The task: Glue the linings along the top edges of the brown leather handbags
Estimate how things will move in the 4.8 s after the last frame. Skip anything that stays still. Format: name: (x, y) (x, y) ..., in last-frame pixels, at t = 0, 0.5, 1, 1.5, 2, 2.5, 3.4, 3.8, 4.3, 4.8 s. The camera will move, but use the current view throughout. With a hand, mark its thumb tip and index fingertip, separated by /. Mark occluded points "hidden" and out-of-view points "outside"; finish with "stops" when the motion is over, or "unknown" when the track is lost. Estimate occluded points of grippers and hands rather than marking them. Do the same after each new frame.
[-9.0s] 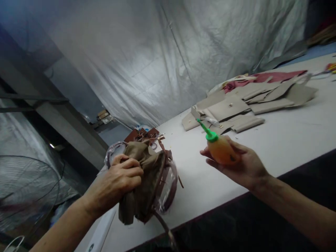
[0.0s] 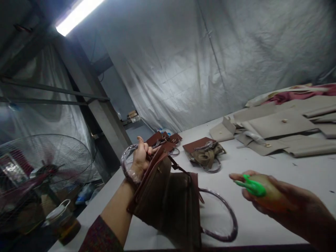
glue squeeze bottle with green nozzle: (266, 193) (222, 172) (227, 186) (225, 172) (210, 171) (202, 170) (197, 179) (215, 169) (200, 187) (202, 190)
brown leather handbag with olive lining: (168, 201) (177, 199) (180, 198) (183, 197) (174, 198) (169, 197) (167, 200) (172, 194) (166, 192) (171, 195)
left hand: (139, 135)/(144, 152) (152, 132)/(158, 153) (161, 132)/(167, 153) (165, 144)/(164, 148) (205, 220)/(216, 209) unknown
right hand: (268, 179)/(250, 175) (224, 160)/(208, 162) (228, 174)/(209, 173) (230, 156)/(198, 155) (212, 155)/(188, 156) (203, 155)/(186, 159) (196, 162)/(189, 167) (211, 155)/(195, 157) (196, 174)/(184, 176) (198, 170)/(180, 174)

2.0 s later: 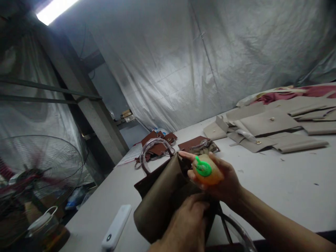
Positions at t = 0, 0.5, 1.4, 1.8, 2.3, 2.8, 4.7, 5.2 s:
glue squeeze bottle with green nozzle: (207, 170) (199, 169) (194, 178) (212, 167) (197, 186) (199, 189) (324, 207) (313, 210)
brown leather handbag with olive lining: (171, 200) (166, 199) (163, 202) (168, 195) (163, 193) (167, 196) (206, 208) (214, 225)
right hand: (209, 153)/(184, 155) (200, 154)/(183, 158) (193, 161)/(186, 167) (208, 153)/(192, 155) (192, 173)/(180, 176) (194, 169)/(176, 174) (327, 191)/(308, 187) (305, 202)/(301, 197)

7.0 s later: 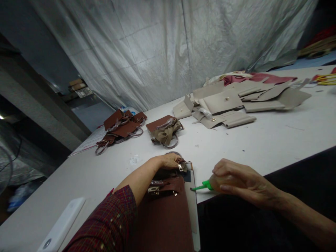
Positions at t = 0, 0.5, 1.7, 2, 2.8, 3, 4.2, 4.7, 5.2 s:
glue squeeze bottle with green nozzle: (222, 183) (228, 192) (239, 225) (237, 224) (240, 234) (240, 237) outside outside (324, 235)
brown leather handbag with olive lining: (166, 207) (165, 210) (164, 216) (164, 217) (164, 215) (163, 216) hidden (165, 216) (159, 187)
right hand: (221, 184)/(217, 179) (226, 196)/(222, 191) (244, 236)/(236, 227) (240, 234)/(230, 224) (232, 225)/(232, 225) (234, 228)/(233, 227) (250, 245)/(243, 238) (252, 247)/(245, 241) (328, 221)/(303, 204)

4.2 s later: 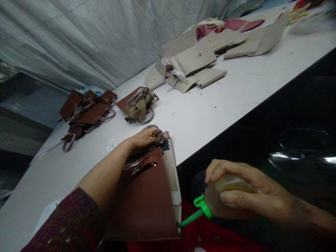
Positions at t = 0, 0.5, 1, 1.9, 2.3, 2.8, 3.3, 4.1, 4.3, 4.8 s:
glue squeeze bottle with green nozzle: (227, 197) (228, 199) (278, 162) (212, 131) (202, 134) (203, 136) (211, 145) (212, 146) (212, 146) (213, 149)
brown leather handbag with olive lining: hidden (147, 189) (124, 171) (139, 166) (138, 169) (139, 175) (141, 182) (139, 182) stops
right hand: (219, 192)/(213, 187) (220, 194)/(215, 189) (284, 151)/(263, 142) (207, 129)/(206, 123) (195, 136)/(195, 129) (198, 137)/(197, 132) (206, 145)/(203, 140) (211, 152)/(204, 150) (211, 152)/(206, 148) (207, 146)/(207, 143)

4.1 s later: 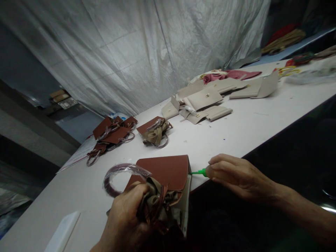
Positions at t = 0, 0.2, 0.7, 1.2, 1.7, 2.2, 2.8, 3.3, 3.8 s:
glue squeeze bottle with green nozzle: (218, 172) (218, 172) (220, 176) (224, 178) (225, 181) (224, 179) (228, 187) (233, 200) (228, 198)
brown leather handbag with olive lining: (159, 193) (160, 194) (159, 195) (159, 197) (159, 198) stops
left hand: (153, 206)/(151, 206) (155, 206)/(150, 209) (152, 211)/(152, 210) (156, 219)/(151, 217) (157, 220)/(153, 213) (159, 221)/(153, 217) (158, 222)/(152, 216) (159, 222)/(155, 214) (156, 224)/(155, 217)
right hand: (218, 179)/(212, 175) (219, 179)/(213, 174) (215, 172)/(215, 170) (217, 173)/(218, 172) (219, 176)/(218, 173) (221, 176)/(219, 172) (223, 184)/(220, 178) (228, 195)/(223, 189) (229, 204)/(221, 196)

